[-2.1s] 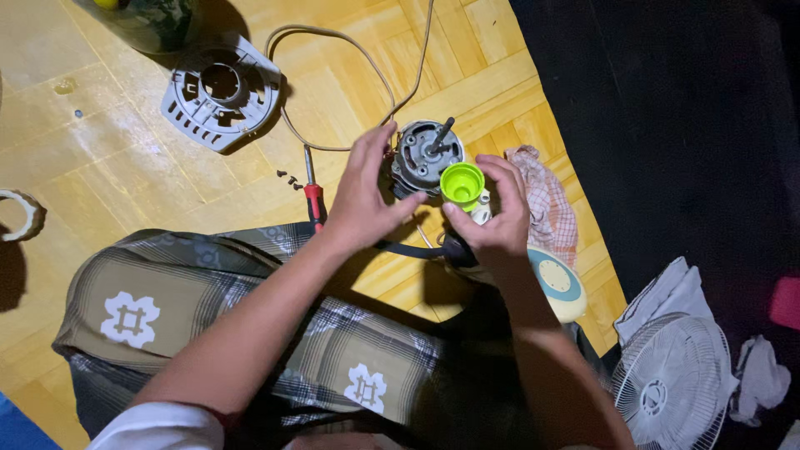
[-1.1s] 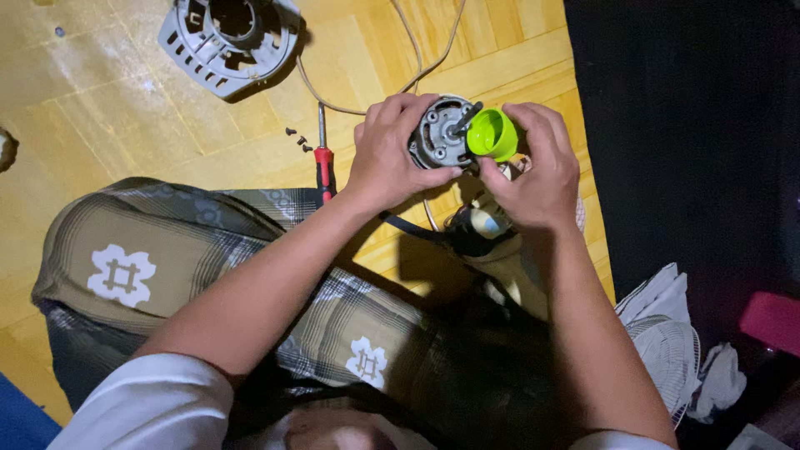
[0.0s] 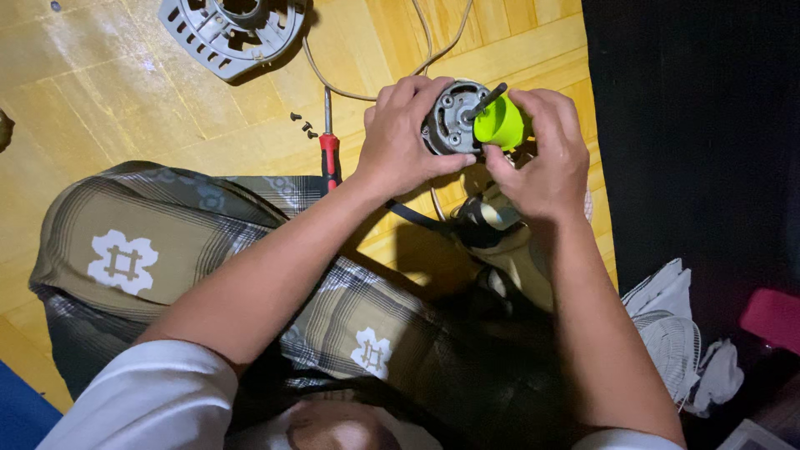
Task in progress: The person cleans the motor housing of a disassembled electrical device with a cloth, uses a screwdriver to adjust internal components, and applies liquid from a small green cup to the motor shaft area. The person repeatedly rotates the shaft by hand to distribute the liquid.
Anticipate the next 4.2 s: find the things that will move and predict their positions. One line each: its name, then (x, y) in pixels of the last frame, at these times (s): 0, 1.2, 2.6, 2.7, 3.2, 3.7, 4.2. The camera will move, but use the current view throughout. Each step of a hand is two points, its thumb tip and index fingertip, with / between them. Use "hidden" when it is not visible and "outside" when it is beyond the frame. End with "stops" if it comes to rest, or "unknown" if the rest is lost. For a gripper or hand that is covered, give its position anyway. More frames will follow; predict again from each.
small green cup: (499, 124) (551, 103) outside outside outside outside outside
metal fan motor on cream stand: (458, 120) (463, 121) (451, 143) (448, 142) (466, 143) (450, 136) (458, 138)
left hand: (466, 163)/(449, 82) (465, 165)/(448, 83) (457, 187)/(439, 113) (456, 185)/(437, 111) (468, 181)/(448, 110) (457, 175)/(445, 103) (457, 179)/(457, 100)
right hand: (492, 147)/(512, 94) (535, 121)/(570, 76) unknown

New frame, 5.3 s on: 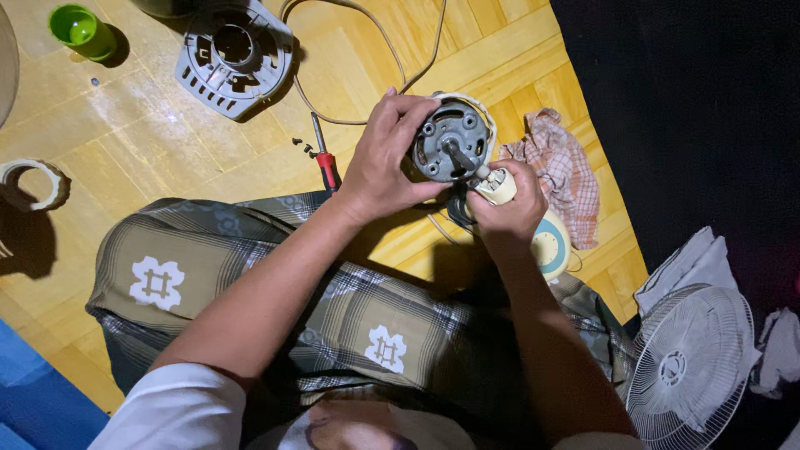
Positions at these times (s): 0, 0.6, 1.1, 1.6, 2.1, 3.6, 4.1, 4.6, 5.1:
metal fan motor on cream stand: (450, 140) (442, 130) (440, 115) (437, 113) (438, 109) (419, 105) (427, 106) (419, 107) (419, 108)
left hand: (446, 182)/(436, 100) (439, 175)/(415, 83) (425, 162)/(385, 127) (425, 152)/(412, 119) (427, 144)/(402, 111) (416, 136)/(404, 116) (425, 139)/(387, 106) stops
right hand: (477, 186)/(496, 166) (469, 179)/(488, 157) (465, 170)/(485, 149) (460, 168)/(481, 149) (459, 168)/(480, 148) (450, 166)/(471, 144) (457, 150)/(480, 106) (433, 114)/(443, 101) (440, 108)/(452, 100)

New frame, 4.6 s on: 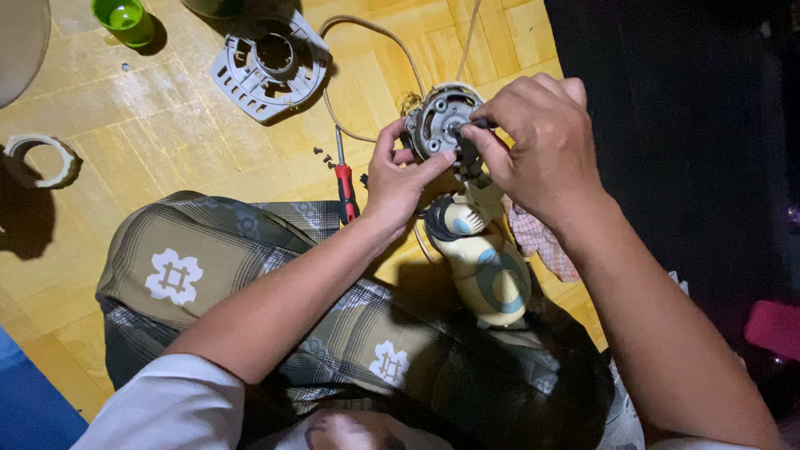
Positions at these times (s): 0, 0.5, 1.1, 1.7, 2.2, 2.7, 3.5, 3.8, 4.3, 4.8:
pink checkered cloth: (540, 240) (540, 240) (540, 240) (540, 240) (540, 240) (540, 240) (540, 240) (540, 240) (554, 219) (545, 169)
right hand: (466, 134)/(479, 123) (475, 130)/(489, 124) (473, 120)/(502, 123) (478, 124)/(503, 126) (487, 117)/(499, 118) (474, 117)/(502, 119) (477, 126)/(500, 117) (473, 126)/(509, 108) (565, 150)/(558, 140) (566, 159)/(563, 155)

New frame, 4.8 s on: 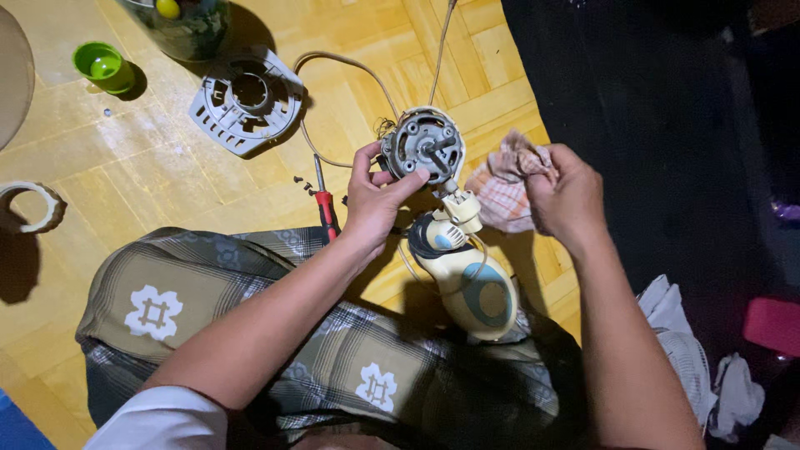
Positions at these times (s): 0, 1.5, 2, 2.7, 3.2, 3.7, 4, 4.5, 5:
right hand: (531, 172)/(529, 169) (444, 150)/(454, 143) (442, 147)/(455, 141) (447, 143)/(450, 141) (447, 146)/(453, 139) (447, 147)/(453, 137) (447, 142)/(454, 135) (455, 143)/(456, 134) (435, 149)/(452, 133)

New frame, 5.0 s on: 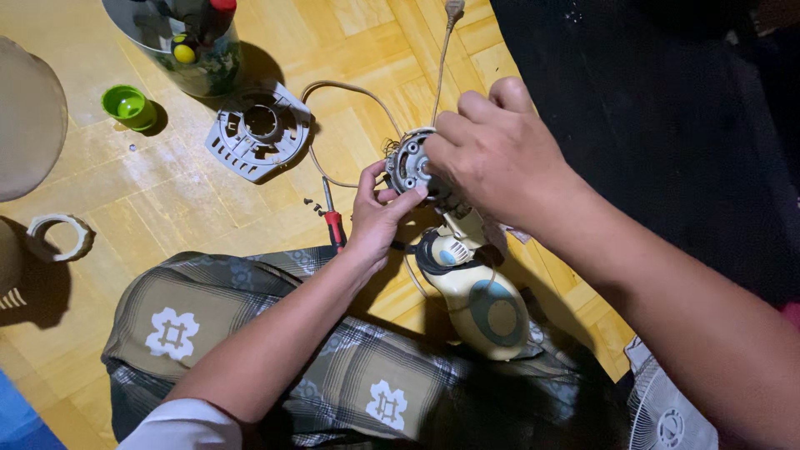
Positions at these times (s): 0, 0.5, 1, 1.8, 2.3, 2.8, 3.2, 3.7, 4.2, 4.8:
metal fan motor on cream stand: (419, 164) (421, 166) (422, 166) (421, 166) (420, 167) (440, 176) (471, 177) (460, 189) (451, 183) (435, 170)
left hand: (422, 193)/(389, 163) (424, 194)/(391, 164) (424, 195)/(392, 165) (423, 194)/(390, 165) (422, 194)/(389, 166) (444, 207)/(407, 172) (400, 177)/(395, 145) (405, 185)/(413, 175) (400, 178)/(392, 151) (433, 199)/(403, 165)
right hand: (431, 167)/(446, 152) (432, 161)/(457, 160) (438, 164)/(453, 158) (451, 164)/(455, 157) (440, 175)/(448, 143) (458, 224)/(478, 195) (489, 224)/(494, 198) (483, 240)/(483, 212) (478, 234)/(489, 199) (449, 223)/(489, 171)

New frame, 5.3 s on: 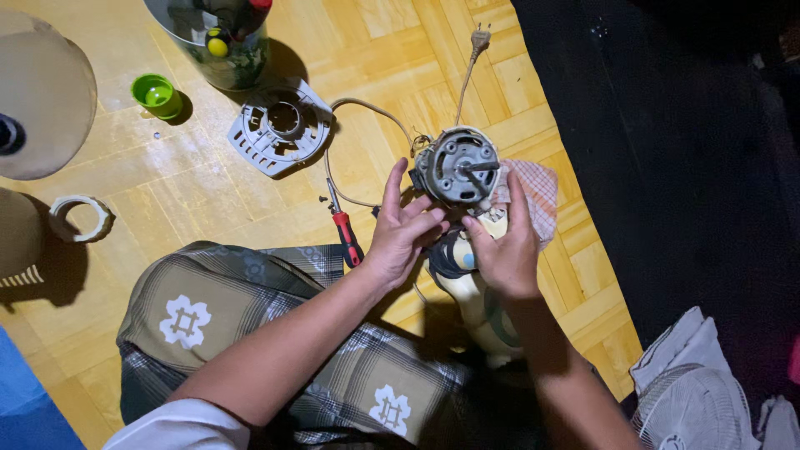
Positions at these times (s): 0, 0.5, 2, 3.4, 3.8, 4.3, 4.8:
metal fan motor on cream stand: (459, 169) (443, 175) (439, 172) stops
right hand: (463, 221)/(512, 171) (447, 234)/(497, 177) (448, 178)/(476, 176) (448, 185)/(475, 175) (442, 175)/(472, 171) (446, 182)/(473, 170) (462, 185)/(478, 172)

